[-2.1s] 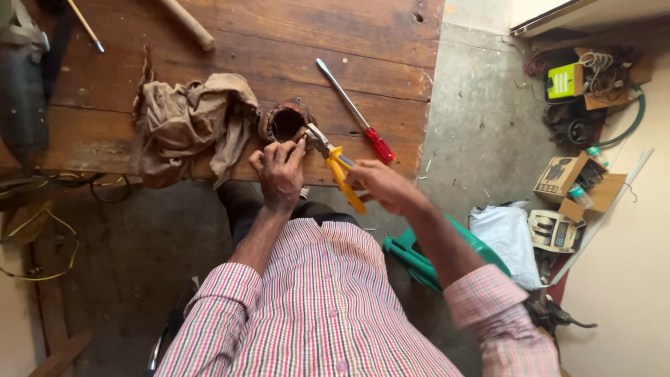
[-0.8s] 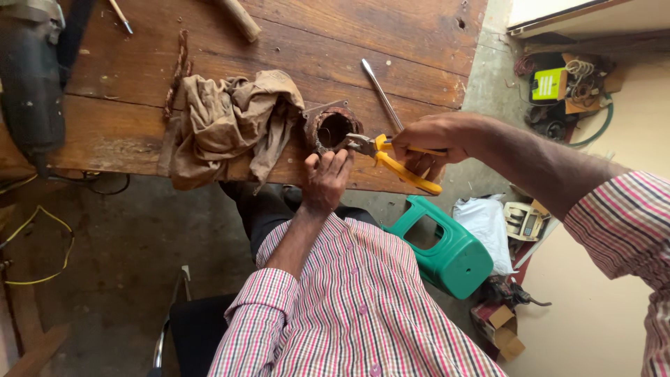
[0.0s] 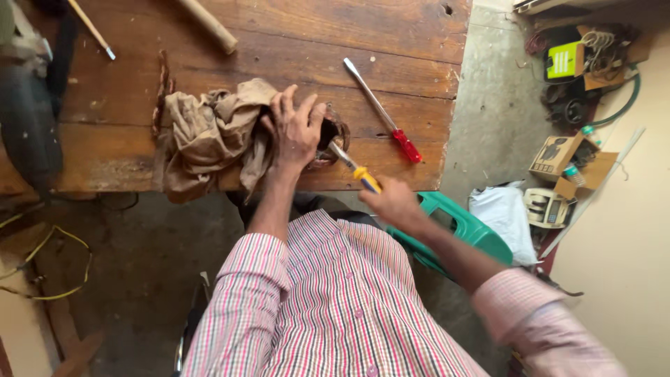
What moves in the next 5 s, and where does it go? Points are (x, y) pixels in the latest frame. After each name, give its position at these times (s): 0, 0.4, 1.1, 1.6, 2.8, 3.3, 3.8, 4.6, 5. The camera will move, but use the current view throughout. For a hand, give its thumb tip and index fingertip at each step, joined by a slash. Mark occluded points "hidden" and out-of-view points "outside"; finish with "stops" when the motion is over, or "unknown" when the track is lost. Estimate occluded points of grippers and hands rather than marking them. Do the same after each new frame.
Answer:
yellow-handled pliers: (359, 172) (352, 174) (355, 170) (366, 165) (397, 153) (422, 167) stops
round motor stator with copper windings: (322, 134) (315, 131) (320, 126) (323, 122) (320, 125) (315, 129) stops
left hand: (323, 102)/(315, 96) (314, 103)/(306, 93) (322, 96)/(309, 86) (326, 93)/(310, 80) (321, 137)/(321, 128) (316, 143)/(323, 133) (316, 153)/(330, 139) (312, 147)/(324, 135) (314, 153)/(326, 139)
right hand: (361, 195)/(373, 191) (346, 195)/(357, 173) (341, 191)/(339, 195) (353, 184)/(368, 165) (374, 171)/(388, 150) (339, 155)/(332, 128) (337, 156)/(334, 151) stops

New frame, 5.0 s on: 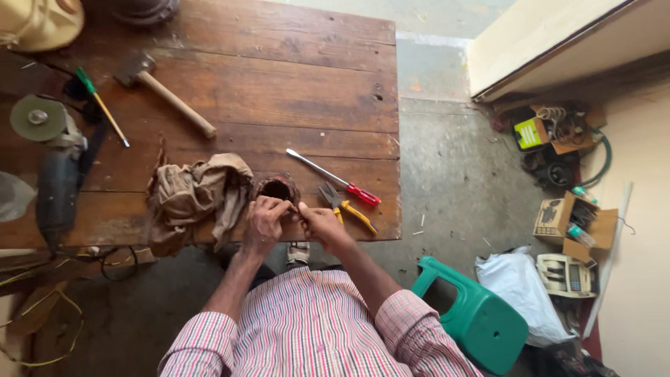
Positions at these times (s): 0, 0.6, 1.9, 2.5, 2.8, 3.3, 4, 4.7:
round motor stator with copper windings: (275, 193) (275, 193) (281, 194) (287, 190) (287, 187) (286, 188) (294, 187) (292, 192)
left hand: (278, 214)/(288, 202) (280, 210)/(289, 202) (292, 215)/(275, 174) (300, 212)/(277, 165) (285, 205)/(281, 164) (285, 199)/(281, 166) (313, 191)/(291, 164) (300, 186)/(308, 185)
right hand: (295, 213)/(300, 212) (296, 210)/(299, 214) (297, 196)/(297, 196) (314, 180)/(299, 183) (310, 176)/(296, 190) (295, 187)/(289, 204) (364, 156)/(352, 169) (351, 206)/(360, 168)

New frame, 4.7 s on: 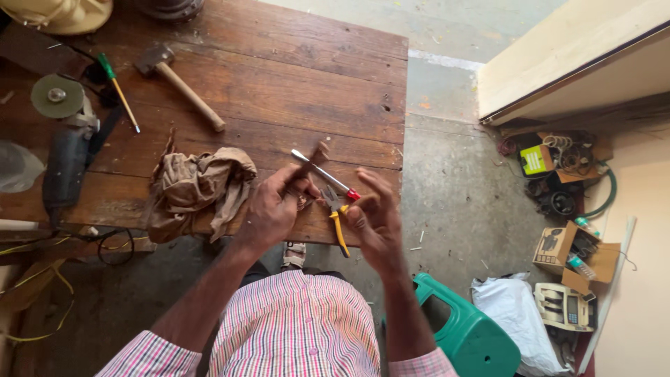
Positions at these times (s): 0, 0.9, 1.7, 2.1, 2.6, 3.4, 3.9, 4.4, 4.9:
twisted copper wire bundle: (311, 162) (329, 196) (345, 201) (333, 203) (329, 223) (324, 214) (328, 208) (326, 193) (311, 206)
left hand: (301, 186)/(309, 185) (310, 197)/(317, 182) (324, 199)/(344, 218) (325, 199)/(320, 190) (334, 223)/(332, 238) (316, 218)/(316, 220) (313, 213)/(311, 209) (305, 199)/(300, 202) (300, 218)/(301, 229)
right hand: (349, 210)/(362, 174) (334, 206)/(335, 186) (359, 205)/(361, 192) (341, 202)/(336, 204) (341, 220)/(333, 201) (339, 224)/(339, 209) (341, 215)/(348, 204) outside (325, 220)/(326, 205)

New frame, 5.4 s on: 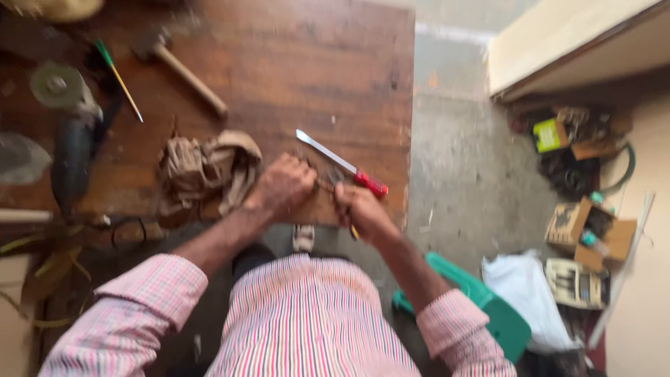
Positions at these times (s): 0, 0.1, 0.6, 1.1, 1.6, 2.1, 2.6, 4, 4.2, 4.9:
round motor stator with copper windings: (293, 172) (293, 172) (293, 172) (293, 172) (293, 172) (293, 172) (293, 172) (285, 151) (281, 145) (282, 145)
brown cloth rag: (207, 175) (207, 175) (207, 175) (207, 175) (265, 172) (247, 176) (206, 197) (119, 180) stops
twisted copper wire bundle: (325, 185) (324, 189) (311, 198) (199, 95) (179, 110) stops
left hand: (304, 188)/(304, 185) (305, 188)/(303, 185) (290, 191)/(289, 185) (206, 159)/(168, 138) (217, 166)/(225, 157) (237, 205)/(224, 181) (186, 188)/(212, 182) (237, 195)/(227, 171) (273, 169)/(259, 149) (298, 153)/(288, 149)
right hand: (339, 188)/(337, 197) (338, 189)/(334, 196) (331, 206)/(326, 209) (345, 218)/(343, 211) (318, 179)/(307, 172) (240, 199)/(237, 216) (191, 196)/(197, 165) (279, 185)/(297, 166) (285, 189)/(288, 177) (333, 187)/(337, 179)

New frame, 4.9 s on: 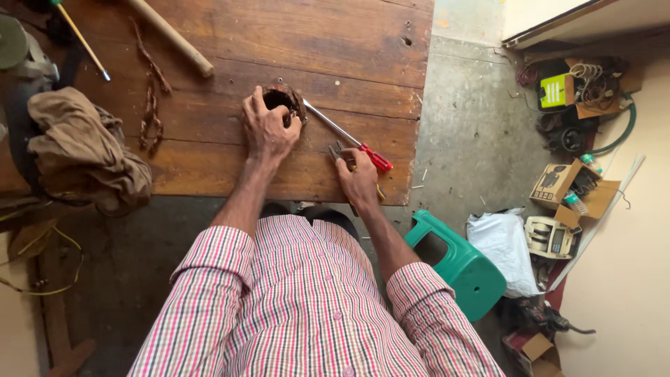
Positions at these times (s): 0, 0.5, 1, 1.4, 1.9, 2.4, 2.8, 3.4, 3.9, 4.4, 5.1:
red-handled screwdriver: (349, 136) (349, 139) (343, 149) (337, 149) (314, 163) (298, 156) (294, 145) (288, 146) (305, 178) (375, 135) (376, 128)
left hand: (298, 118)/(286, 112) (292, 118)/(285, 118) (299, 140)/(268, 86) (304, 142)/(269, 80) (297, 147)/(269, 82) (288, 149)/(272, 79) (285, 149)/(273, 79) (282, 149)/(270, 88) (289, 142)/(276, 90) (289, 114)/(282, 114) (286, 118)/(276, 114)
right hand: (337, 157)/(341, 148) (357, 148)/(365, 139) (360, 169)/(365, 164) (352, 167)/(360, 160) (320, 179)/(326, 190) (300, 170)/(298, 191) (299, 159)/(295, 182) (292, 161)/(284, 187) (305, 186)/(301, 198) (371, 162)/(379, 154) (283, 136)/(307, 102)

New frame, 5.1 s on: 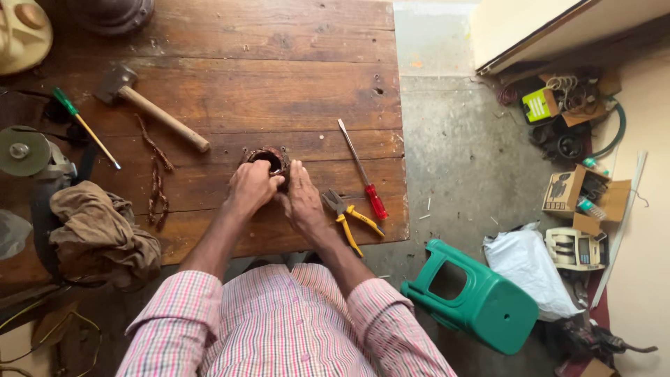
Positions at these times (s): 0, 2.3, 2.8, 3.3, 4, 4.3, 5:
left hand: (280, 175)/(270, 173) (269, 182)/(269, 182) (268, 182)/(270, 179) (269, 179)/(272, 182) (270, 177)/(271, 180) (272, 172)/(274, 175) (253, 132)/(262, 132)

